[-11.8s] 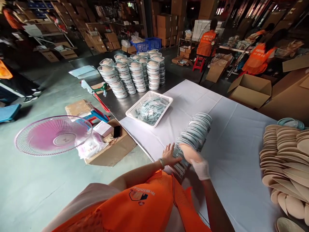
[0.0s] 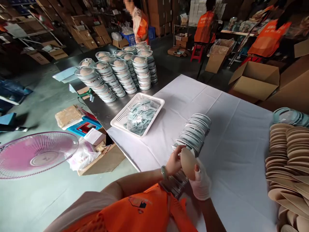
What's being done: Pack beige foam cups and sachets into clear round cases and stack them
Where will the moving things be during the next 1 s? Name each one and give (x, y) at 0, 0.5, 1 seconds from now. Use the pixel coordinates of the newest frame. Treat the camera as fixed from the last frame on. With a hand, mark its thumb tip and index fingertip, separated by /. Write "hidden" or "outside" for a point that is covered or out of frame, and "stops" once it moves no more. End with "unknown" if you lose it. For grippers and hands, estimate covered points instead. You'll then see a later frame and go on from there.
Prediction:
beige foam cup: (188, 163) (214, 138) hidden
left hand: (191, 158)/(188, 146) (192, 144)/(187, 133) (192, 147)/(186, 133)
right hand: (190, 169)/(193, 164) (210, 142)/(217, 141) (196, 148)/(192, 142)

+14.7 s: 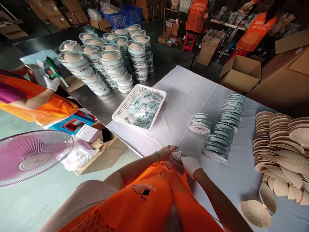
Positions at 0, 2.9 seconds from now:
small stack of clear round cases: (177, 159) (181, 165)
left hand: (173, 162)/(178, 148) (189, 151)/(189, 147)

